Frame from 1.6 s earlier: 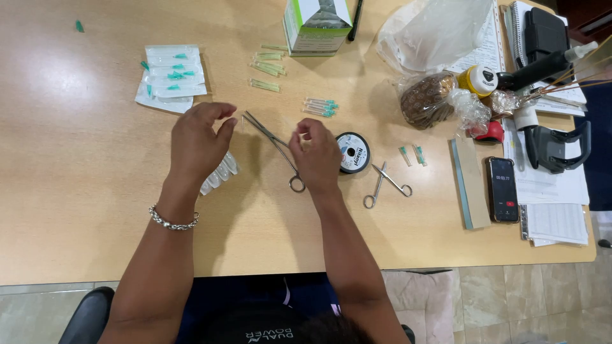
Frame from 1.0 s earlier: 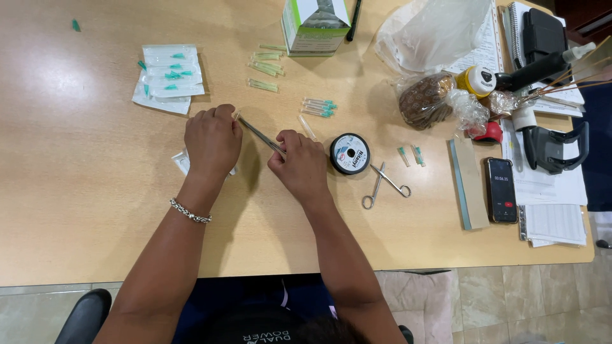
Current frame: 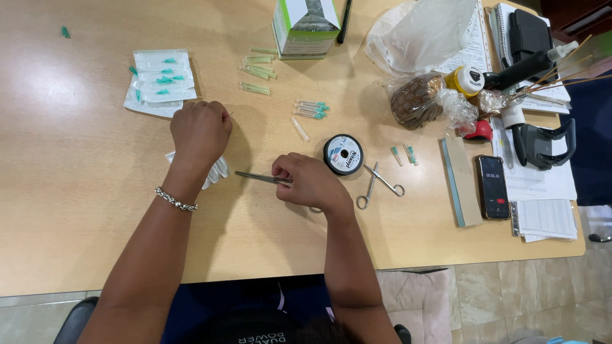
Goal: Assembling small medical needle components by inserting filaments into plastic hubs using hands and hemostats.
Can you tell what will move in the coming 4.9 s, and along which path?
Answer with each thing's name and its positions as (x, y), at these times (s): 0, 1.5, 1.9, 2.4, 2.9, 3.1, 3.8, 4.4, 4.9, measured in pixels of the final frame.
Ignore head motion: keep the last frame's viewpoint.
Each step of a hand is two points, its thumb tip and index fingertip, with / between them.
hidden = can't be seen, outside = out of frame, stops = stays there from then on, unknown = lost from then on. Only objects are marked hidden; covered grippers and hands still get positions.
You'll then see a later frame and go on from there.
thin needle with fine filament: hidden hidden (212, 103) (243, 115) (263, 129) (266, 132) (271, 132) (272, 132) hidden
left hand: (223, 119)/(218, 122) (219, 117)/(222, 121) (210, 120)/(213, 123) (229, 120)/(230, 117) (257, 133)/(257, 132) (264, 138)/(263, 131) (264, 140)/(268, 138) (268, 138)/(269, 133) (256, 122)/(257, 117)
right hand: (280, 188)/(277, 177) (238, 120)/(235, 104) (235, 120)/(230, 106) (257, 119)/(255, 106) (270, 125)/(269, 120) (271, 128)/(269, 125) (276, 121)/(274, 121) (287, 113)/(289, 105) (337, 187)/(374, 148)

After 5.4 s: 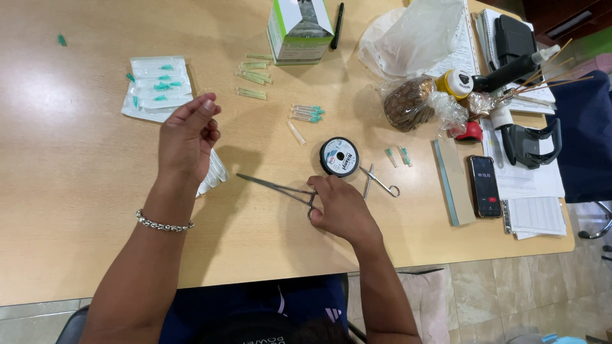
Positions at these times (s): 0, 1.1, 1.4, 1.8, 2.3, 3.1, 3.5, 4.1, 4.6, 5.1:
long steel hemostat: (282, 189) (277, 159) (263, 151) (270, 150) (272, 151) (273, 155) (273, 156) (274, 158) (276, 159) (280, 210)
thin needle with fine filament: hidden (240, 109) (257, 122) (266, 129) (265, 132) (266, 133) (266, 133) (265, 135) (267, 136) hidden
left hand: (213, 101)/(212, 95) (242, 118)/(241, 111) (253, 127)/(253, 120) (261, 137)/(262, 130) (261, 140)/(263, 131) (258, 143)/(263, 134) (257, 142)/(262, 132) (259, 141)/(263, 134) (260, 143)/(264, 136) (247, 130)/(247, 115)
right hand: (316, 214)/(310, 182) (277, 216)/(262, 197) (287, 198)/(248, 195) (307, 201)/(259, 200) (305, 201)/(270, 207) (306, 202)/(276, 215) (306, 200)/(283, 218) (316, 195)/(282, 215) (321, 193)/(278, 216) (311, 232)/(313, 210)

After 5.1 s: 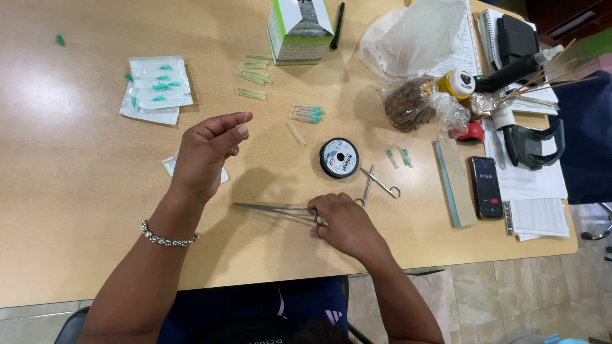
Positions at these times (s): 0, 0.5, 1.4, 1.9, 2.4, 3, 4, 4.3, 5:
left hand: (247, 131)/(246, 115) (273, 155)/(273, 150) (278, 164)/(280, 160) (275, 162)/(279, 159) (274, 165)/(280, 156) (278, 177)/(287, 163) (278, 168)/(285, 160) (264, 142)/(268, 124) (273, 156)/(278, 155)
right hand: (311, 233)/(313, 211) (288, 150)/(281, 137) (286, 146)/(285, 149) (282, 149)/(280, 146) (283, 151)/(279, 151) (292, 145)/(289, 143) (285, 152)/(283, 150) (274, 157)/(272, 156) (284, 146)/(284, 145)

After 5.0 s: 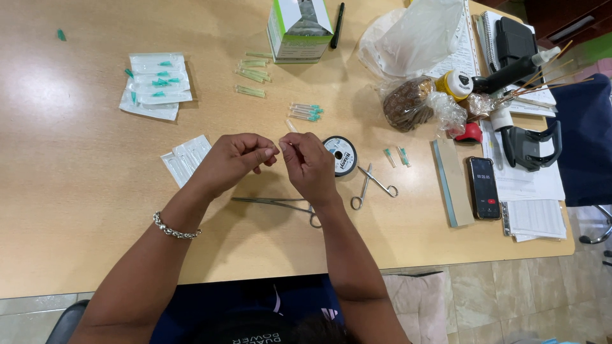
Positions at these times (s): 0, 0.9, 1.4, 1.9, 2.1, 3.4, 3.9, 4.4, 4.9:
thin needle with fine filament: (279, 149) (267, 152) (268, 165) (273, 162) (278, 157) (264, 148) (265, 155) (327, 133) (325, 135)
left hand: (272, 152)/(277, 152) (270, 163)/(274, 164) (274, 177)/(272, 170) (274, 169)/(268, 149) (272, 162)/(269, 148) (263, 158)/(263, 145) (263, 165)/(265, 147) (286, 134)/(293, 130) (298, 131)/(308, 131)
right hand: (283, 142)/(283, 141) (273, 159)/(268, 143) (272, 170)/(267, 154) (276, 161)/(273, 160) (283, 152)/(282, 150) (272, 162)/(267, 147) (274, 165)/(271, 159) (332, 136)/(333, 133) (330, 137)/(331, 135)

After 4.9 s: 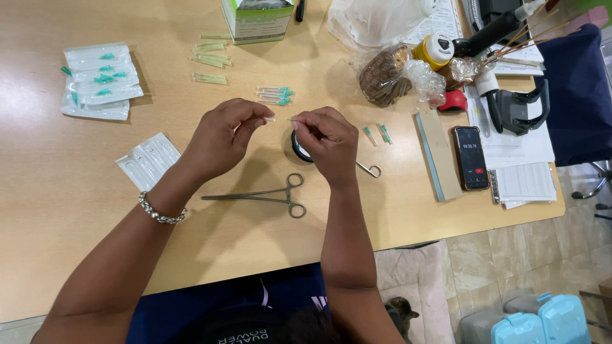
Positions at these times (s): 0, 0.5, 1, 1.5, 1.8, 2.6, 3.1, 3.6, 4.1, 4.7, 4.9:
thin needle with fine filament: (290, 119) (282, 126) (279, 126) (276, 123) hidden hidden hidden hidden hidden hidden hidden
clear plastic needle cap: (265, 118) (267, 123) (268, 125) (268, 123) (268, 124) (262, 127) (264, 131) (264, 129) (262, 128) (261, 124) (258, 123)
left hand: (261, 118)/(271, 117) (261, 122)/(272, 120) (262, 122)/(272, 121) (262, 120)/(270, 121) (262, 125)/(268, 118) (268, 133)/(275, 123) (267, 134)/(261, 135) (266, 133)/(263, 135) (268, 131)/(261, 131) (254, 123)/(272, 106) (255, 123)/(270, 98)
right hand: (296, 122)/(296, 119) (287, 129)/(287, 126) (287, 127)/(286, 126) (283, 122)/(281, 119) (278, 130)/(278, 120) (277, 130)/(279, 115) (264, 138)/(266, 120) (267, 132)/(268, 124) (262, 134)/(266, 119) (272, 128)/(273, 123) (274, 130)/(279, 119)

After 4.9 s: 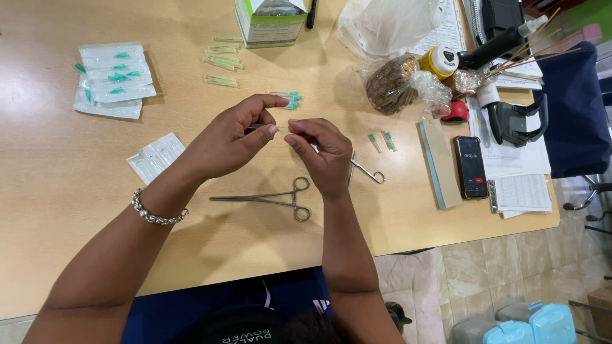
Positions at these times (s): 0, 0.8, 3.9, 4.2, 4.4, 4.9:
clear plastic needle cap: (272, 127) (283, 128) (215, 99) stops
left hand: (270, 127)/(285, 104) (280, 136)/(288, 115) unknown

